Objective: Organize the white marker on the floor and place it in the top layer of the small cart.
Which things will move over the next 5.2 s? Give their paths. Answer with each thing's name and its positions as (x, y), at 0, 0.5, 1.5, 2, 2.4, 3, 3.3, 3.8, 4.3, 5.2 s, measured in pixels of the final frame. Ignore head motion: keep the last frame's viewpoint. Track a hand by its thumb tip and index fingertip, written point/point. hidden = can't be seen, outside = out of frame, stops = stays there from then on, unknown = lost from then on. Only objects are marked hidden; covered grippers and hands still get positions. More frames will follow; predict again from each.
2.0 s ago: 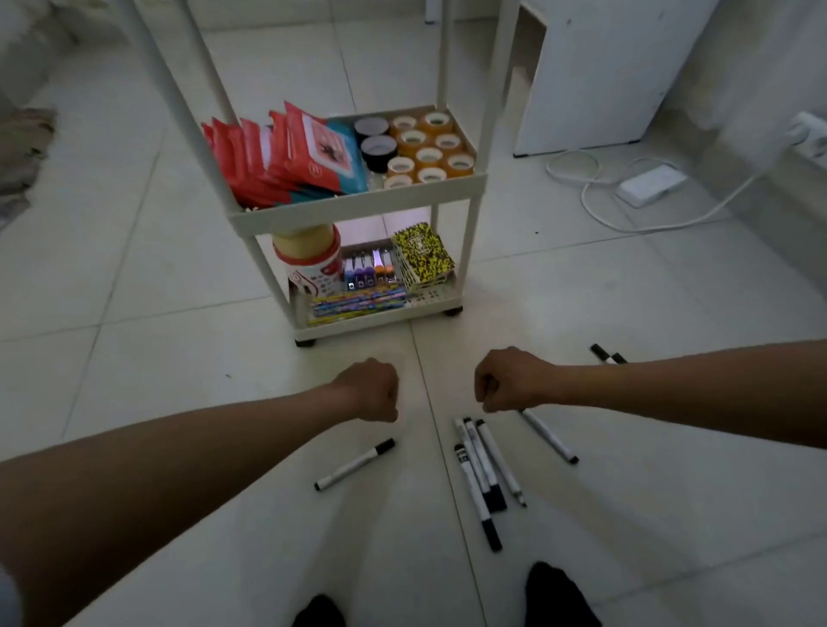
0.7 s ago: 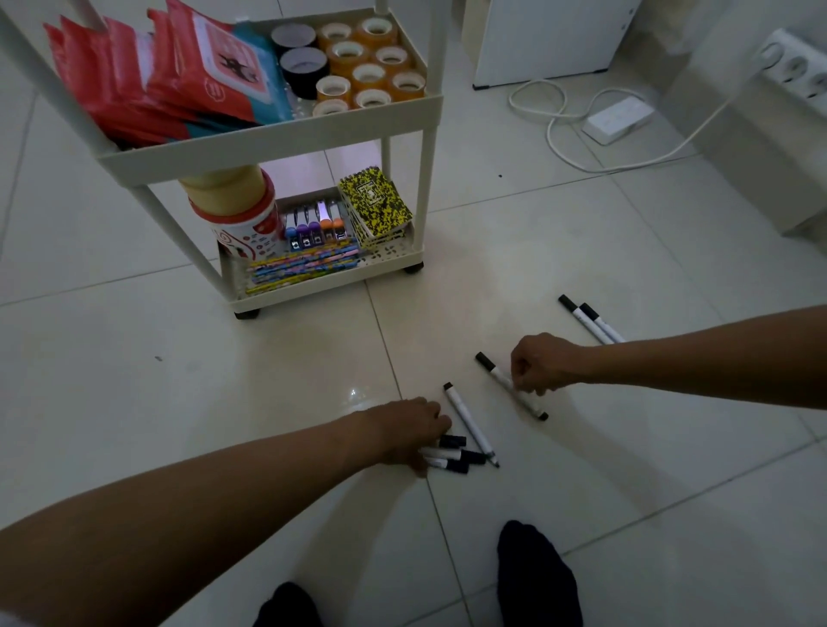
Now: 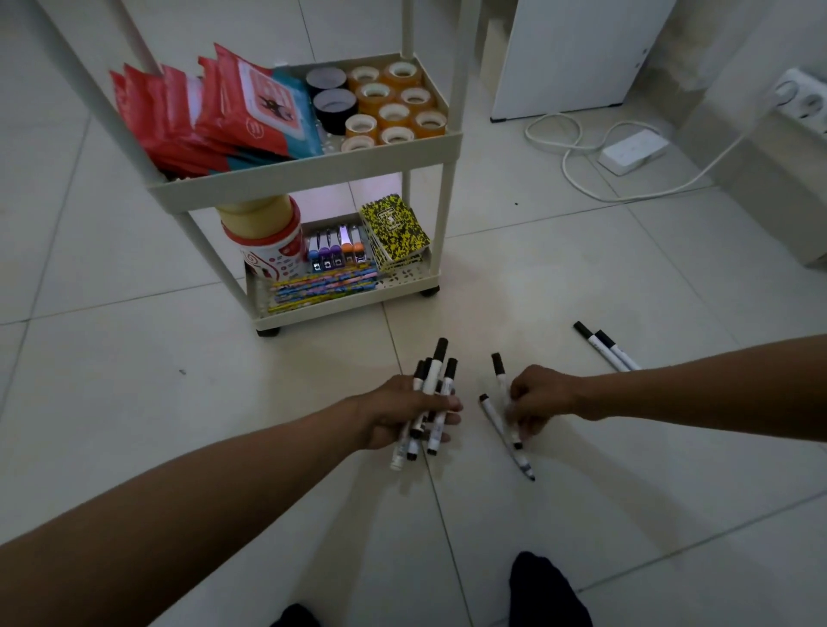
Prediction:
bunch of white markers with black caps: (424, 403) (432, 404) (436, 397) (434, 392) (429, 403) (412, 399) (410, 396) (410, 387) (439, 355) (431, 339)
pair of white markers with black caps: (609, 350) (609, 350) (562, 410) (467, 416) (457, 414) hidden hidden hidden hidden hidden
uncapped white marker: (507, 437) (507, 437) (507, 437) (507, 437) (507, 437) (507, 437) (487, 445) (426, 390) (434, 354) (448, 293)
left hand: (458, 405)/(457, 398) (462, 399)/(458, 399) (467, 383)/(459, 389) (460, 369)/(458, 380) (455, 394)/(453, 398) (442, 398)/(436, 397) (441, 398)/(435, 394) (445, 387)/(438, 374) (463, 372)/(450, 351) (454, 364)/(444, 361)
right hand: (506, 420)/(518, 420) (468, 409)/(472, 421) (545, 418)/(560, 401) (457, 404)/(457, 406) (459, 392)/(456, 398) (493, 415)/(464, 415) (506, 451)/(484, 452) (439, 366)/(438, 369) (456, 379)/(453, 349) (433, 362)/(441, 345)

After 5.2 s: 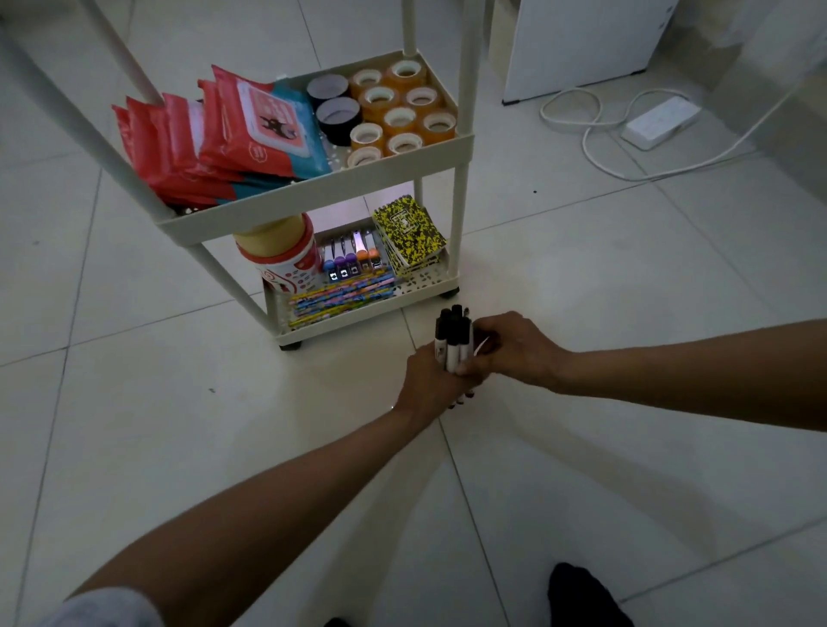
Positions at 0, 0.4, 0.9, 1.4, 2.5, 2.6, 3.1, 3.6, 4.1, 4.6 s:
bunch of white markers with black caps: (454, 349) (464, 347) (490, 301) hidden hidden hidden hidden hidden hidden hidden
uncapped white marker: (468, 349) (482, 300) (659, 16) hidden hidden hidden hidden hidden hidden hidden
left hand: (479, 371)/(468, 368) (495, 364)/(488, 357) (530, 337)/(532, 325) unknown
right hand: (457, 372)/(464, 353) (466, 336)/(462, 334) (498, 267)/(486, 281) unknown

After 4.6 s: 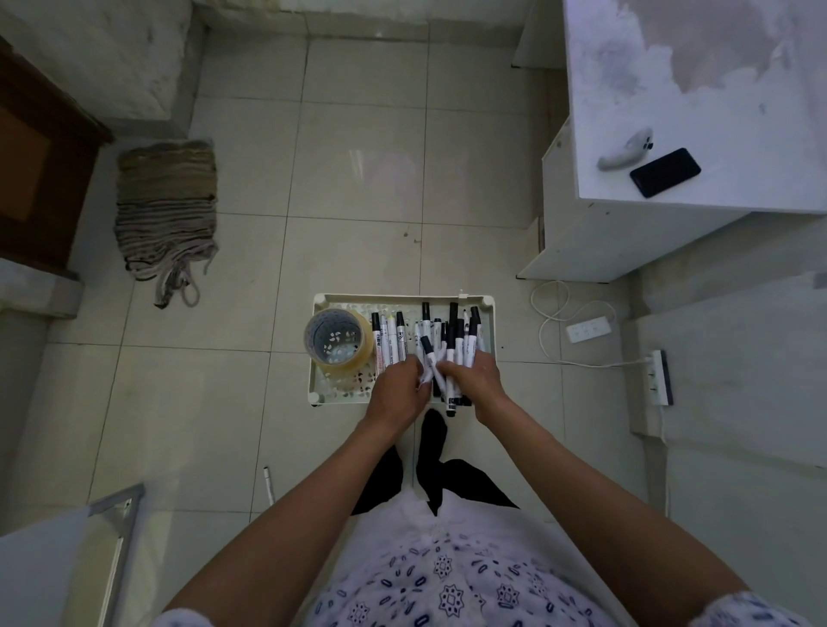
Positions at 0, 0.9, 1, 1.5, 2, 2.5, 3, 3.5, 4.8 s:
bunch of white markers with black caps: (450, 363) (439, 350) (439, 350) (437, 351) (436, 353) (427, 354) (431, 234) stops
left hand: (427, 385)/(417, 380) (433, 374)/(434, 347) (436, 384)/(432, 347) (432, 380)/(431, 342) (430, 388)/(420, 346) (416, 398)/(417, 377) (333, 402)/(341, 397) (310, 360)/(306, 356) (314, 333)/(331, 345)
right hand: (438, 367)/(448, 368) (455, 355)/(463, 348) (459, 358)/(466, 350) (447, 346)/(462, 336) (450, 350)/(466, 338) (436, 359)/(442, 353) (465, 362)/(460, 362) (492, 359)/(506, 352) (483, 317)/(462, 333)

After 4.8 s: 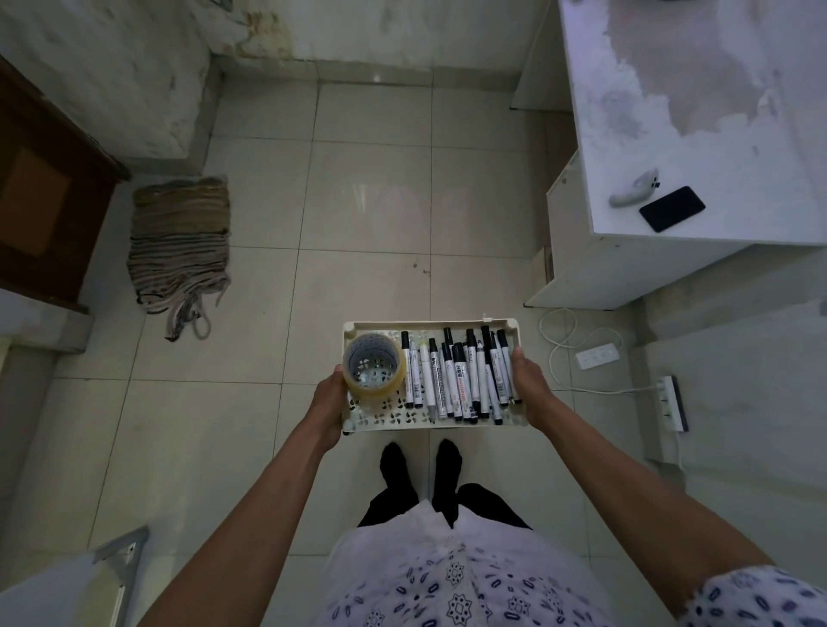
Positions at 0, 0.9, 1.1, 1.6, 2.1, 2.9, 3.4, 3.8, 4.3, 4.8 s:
small white tiered cart: (433, 375) (424, 314) (426, 293) (418, 230) (411, 191) (416, 187) (418, 188) (412, 194) (416, 189) (419, 192)
left hand: (350, 366)/(365, 378) (335, 297)/(350, 312) (336, 280)/(347, 298) (334, 216)/(349, 233) (332, 168)/(344, 190) (342, 165)/(353, 187) (343, 161)/(351, 189) (348, 177)/(351, 197) (347, 179)/(353, 205) (356, 222)/(355, 220)
right hand: (517, 348)/(494, 364) (512, 284)/(495, 304) (512, 261)/(505, 280) (500, 194)/(492, 218) (487, 164)/(483, 188) (486, 163)/(477, 191) (490, 163)/(473, 193) (479, 182)/(462, 200) (481, 197)/(467, 214) (484, 215)/(470, 218)

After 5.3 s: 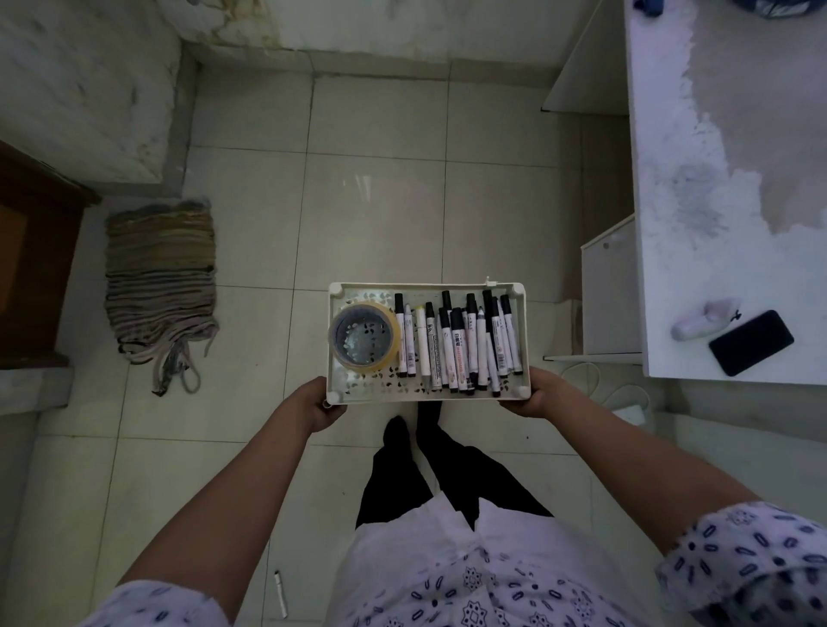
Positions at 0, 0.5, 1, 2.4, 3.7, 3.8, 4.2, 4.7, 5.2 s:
small white tiered cart: (428, 344) (431, 340) (428, 340) (432, 325) (427, 337) (425, 340) (425, 339) (423, 346) (416, 356)
left hand: (339, 392)/(346, 385) (349, 349)/(361, 365) (348, 334)/(359, 361) (331, 378)/(340, 374) (340, 392)/(358, 388) (339, 393)/(357, 388) (334, 390)/(344, 387) (329, 386)/(345, 394) (324, 387)/(337, 398)
right hand: (505, 378)/(491, 375) (532, 300)/(500, 318) (510, 261)/(495, 280) (521, 262)/(503, 280) (521, 272)/(510, 281) (519, 273)/(509, 284) (522, 277)/(512, 283) (520, 282)/(512, 287) (506, 284)/(502, 290)

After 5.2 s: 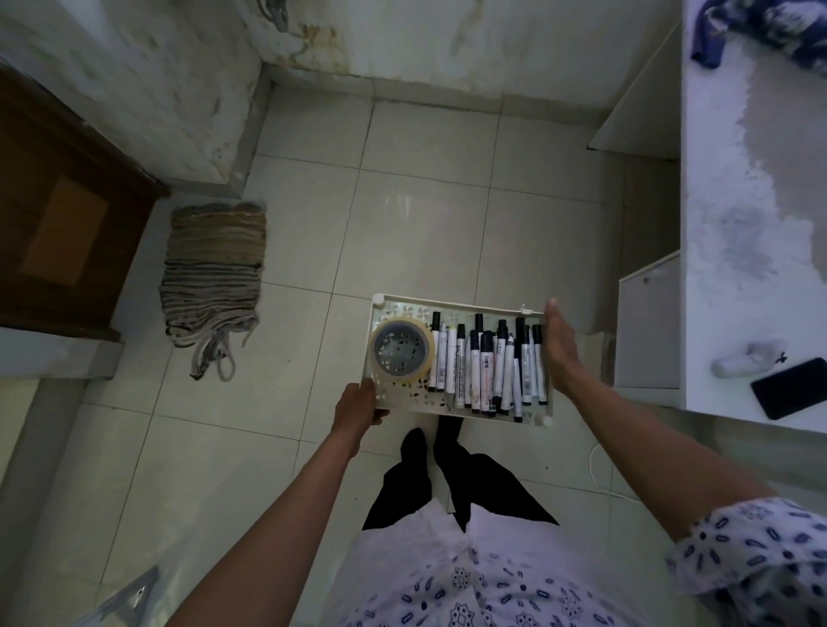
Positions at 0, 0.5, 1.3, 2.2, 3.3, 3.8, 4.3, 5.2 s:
small white tiered cart: (457, 359) (461, 356) (475, 291) (480, 121) outside outside outside outside
left hand: (368, 378)/(376, 391) (370, 373)/(375, 400) (379, 315)/(390, 335) (388, 133)/(391, 164) outside/(417, 3) unknown
right hand: (553, 299)/(545, 306) (553, 300)/(545, 322) (562, 237)/(557, 260) (568, 56)/(559, 88) outside unknown

